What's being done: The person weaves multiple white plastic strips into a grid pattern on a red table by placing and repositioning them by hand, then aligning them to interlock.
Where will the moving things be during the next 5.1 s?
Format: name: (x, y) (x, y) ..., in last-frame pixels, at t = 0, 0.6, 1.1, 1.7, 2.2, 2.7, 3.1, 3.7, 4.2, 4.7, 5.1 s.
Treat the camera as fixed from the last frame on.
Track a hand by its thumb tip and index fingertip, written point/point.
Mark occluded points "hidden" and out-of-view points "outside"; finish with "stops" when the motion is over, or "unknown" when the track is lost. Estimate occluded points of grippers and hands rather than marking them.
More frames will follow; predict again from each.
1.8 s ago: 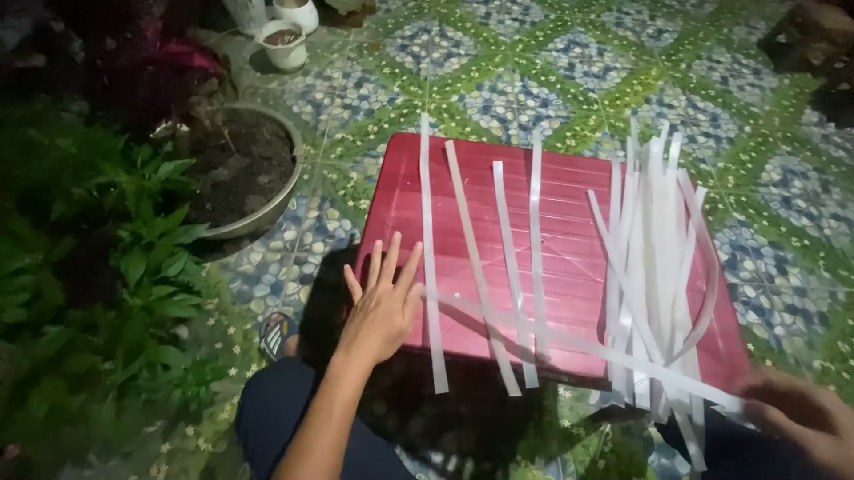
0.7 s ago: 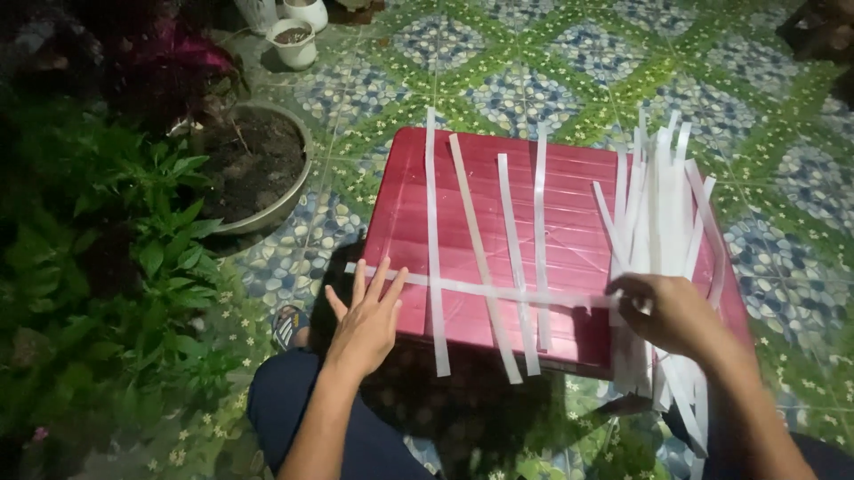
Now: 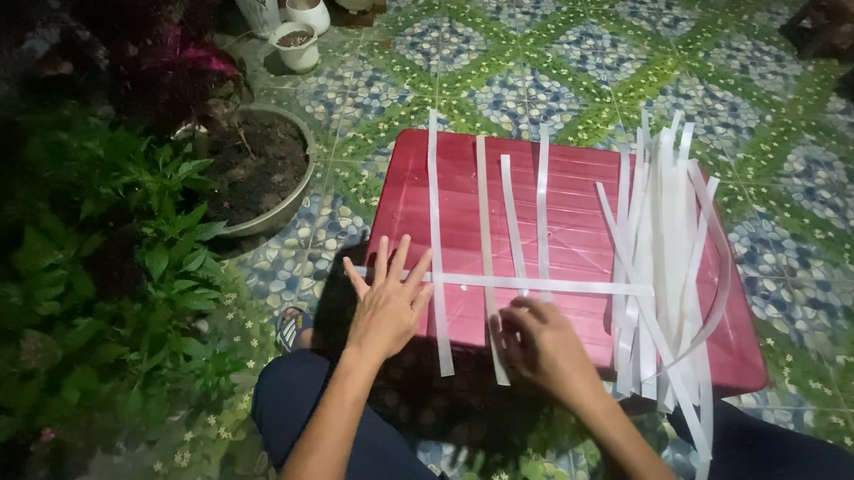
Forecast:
beige plastic strip: (487, 260) (485, 260) (485, 260) (485, 260) (477, 260) (457, 256) stops
short white plastic strip: (519, 264) (526, 258) (600, 254) (623, 243) (502, 272) (470, 265) (462, 267) (463, 270) (470, 271) stops
white plastic strip: (543, 240) (543, 240) (629, 251) (638, 243) hidden hidden hidden hidden hidden hidden hidden
left hand: (430, 286)/(433, 250) (485, 292)/(495, 265) (486, 306)/(493, 271) (489, 304)/(495, 269) (487, 305)/(492, 265) (488, 303)/(493, 260) (479, 293)/(483, 254) (478, 294)/(479, 254) (478, 294)/(471, 249) (478, 292)/(472, 249) (478, 296)/(476, 256)
right hand: (508, 339)/(503, 315) (537, 325)/(551, 325) (621, 311)/(626, 306) (711, 307)/(713, 305) (527, 329)/(519, 306) (474, 342)/(486, 307) (469, 341)/(474, 305) (466, 335)/(471, 308) (470, 333)/(473, 309) (469, 331)/(473, 306) (601, 310)/(617, 296)

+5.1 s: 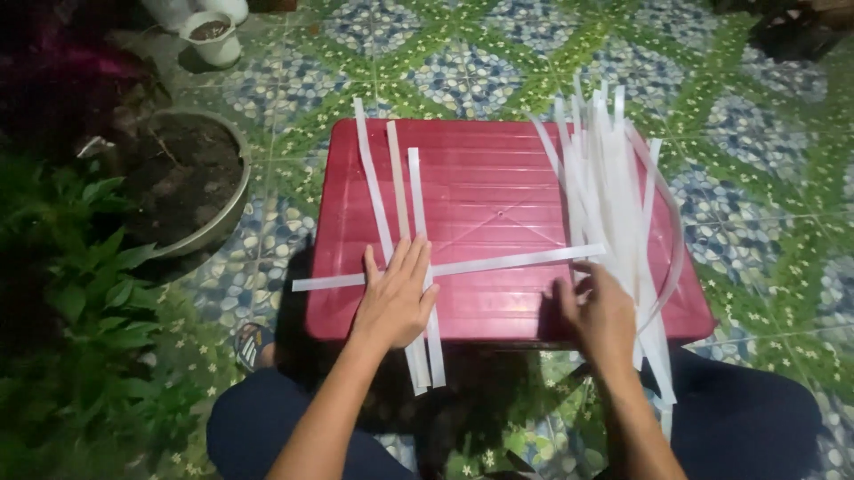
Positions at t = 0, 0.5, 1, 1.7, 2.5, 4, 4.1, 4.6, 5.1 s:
white plastic strip: hidden (576, 219) (442, 228) (433, 242) stops
short white plastic strip: hidden hidden (541, 262) (541, 262) (545, 282) (540, 332) (505, 307) (458, 268) (452, 273)
left hand: (436, 287)/(430, 246) (437, 287)/(430, 246) (436, 287)/(429, 246) (436, 285)/(444, 247) (438, 284)/(444, 247) (437, 284)/(446, 250) (438, 283)/(446, 249) (437, 284)/(443, 251) (436, 286)/(452, 256)
right hand: (559, 283)/(573, 267) (572, 286)/(577, 284) (482, 317)/(478, 296) (459, 355)/(457, 333) (540, 348)/(550, 324) (577, 450)/(565, 429) (534, 393)/(520, 389) (465, 310)/(460, 335) (460, 320)/(471, 346)

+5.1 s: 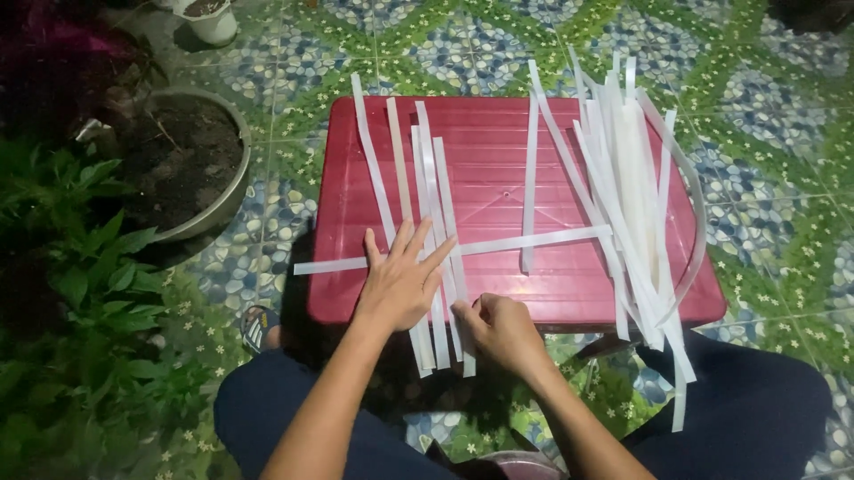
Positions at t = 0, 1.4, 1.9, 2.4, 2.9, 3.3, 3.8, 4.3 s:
curved white plastic strip: (530, 180) (572, 259) (482, 226) (462, 214) stops
left hand: (439, 270)/(455, 239) (441, 265)/(455, 235) (439, 267)/(456, 235) (443, 264)/(458, 233) (440, 266)/(459, 237) (441, 264)/(458, 236) (443, 256)/(461, 226) (445, 254)/(460, 227)
right hand: (464, 304)/(474, 330) (619, 425)/(617, 430) (520, 368)/(516, 338) (486, 350)/(479, 328) (499, 307)/(509, 288) (469, 282)/(476, 244) (503, 253)/(511, 230) (629, 248)/(643, 234)

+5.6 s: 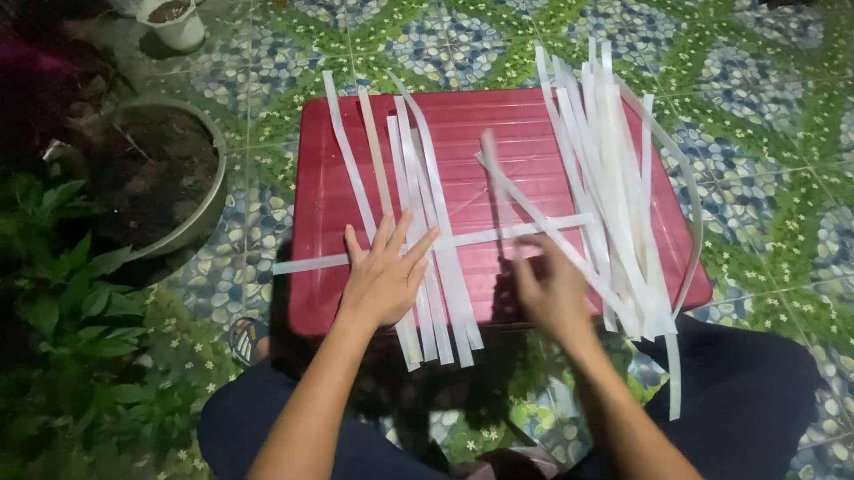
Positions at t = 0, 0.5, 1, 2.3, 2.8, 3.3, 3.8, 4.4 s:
white plastic strip: (508, 247) (473, 265) (467, 239) (461, 225) stops
short white plastic strip: (555, 235) (555, 235) (555, 235) (547, 231) (503, 254) (573, 246) (562, 247) (603, 318)
right hand: (509, 263)/(507, 242) (463, 260)/(465, 239) (468, 257)/(472, 229) (562, 244)/(567, 239) (503, 267)/(505, 250) (571, 253)/(578, 239) (557, 254)/(568, 234) (614, 347)/(614, 323)

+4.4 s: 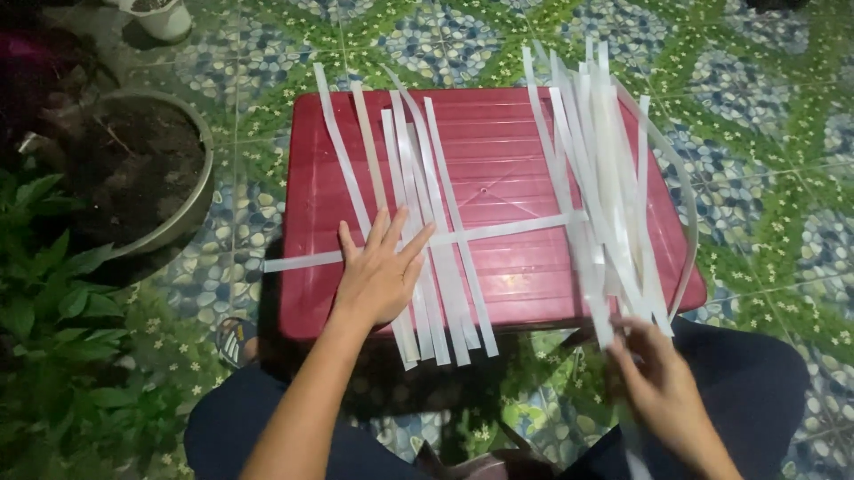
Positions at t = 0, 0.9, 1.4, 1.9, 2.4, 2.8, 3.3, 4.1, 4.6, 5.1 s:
long white plastic strip: (362, 219) (362, 219) (362, 219) (362, 219) (362, 219) (362, 219) (362, 219) (376, 230) stops
beige plastic strip: (382, 213) (382, 213) (382, 213) (382, 213) (382, 213) (382, 213) (382, 213) (390, 226) stops
short white plastic strip: (600, 320) (493, 275) (487, 250) (468, 231) (468, 231) (468, 230) (466, 229) stops
left hand: (420, 257)/(433, 222) (418, 258)/(434, 228) (418, 257)/(434, 227) (420, 257)/(434, 227) (420, 256)/(436, 225) (420, 255)/(436, 225) (420, 256)/(435, 225) (458, 273)/(474, 230) (479, 321)/(492, 277) (433, 322)/(453, 287)
right hand: (612, 350)/(612, 325) (493, 287)/(500, 278) (493, 294)/(496, 275) (470, 248)/(472, 237) (465, 258)/(460, 247) (466, 273)/(455, 252) (470, 276)/(460, 252) (469, 257)/(465, 236) (500, 265)/(488, 242) (486, 276)/(473, 258)

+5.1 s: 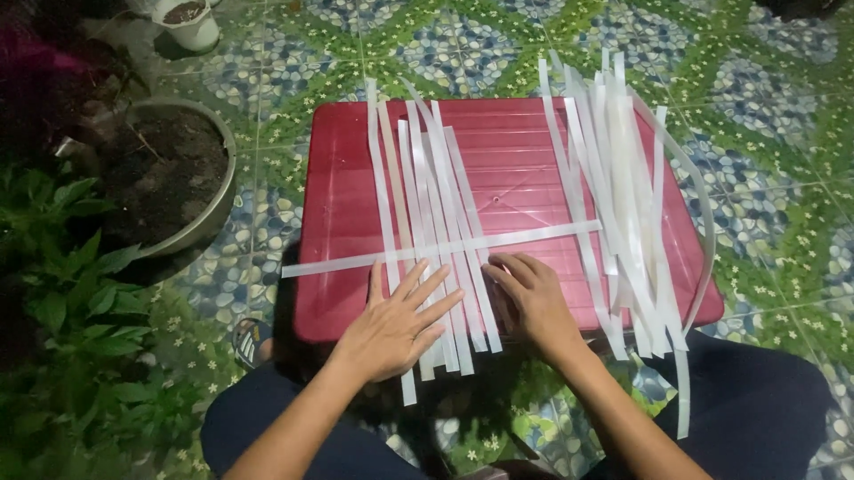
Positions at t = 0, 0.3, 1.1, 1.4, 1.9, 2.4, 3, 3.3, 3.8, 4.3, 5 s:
left hand: (443, 329)/(464, 295) (441, 319)/(462, 289) (451, 319)/(467, 293) (464, 333)/(477, 304) (456, 333)/(476, 306) (458, 333)/(479, 302) (456, 331)/(475, 300) (454, 330)/(477, 293) (460, 338)/(471, 297) (291, 359)/(315, 334) (249, 386)/(276, 371)
right hand: (497, 285)/(484, 266) (498, 291)/(485, 272) (479, 280)/(467, 257) (479, 277)/(464, 252) (472, 271)/(455, 251) (474, 272)/(458, 246) (472, 270)/(458, 249) (548, 249)/(543, 216) (595, 243)/(602, 228) (586, 245)/(602, 255) (585, 264)/(607, 272)

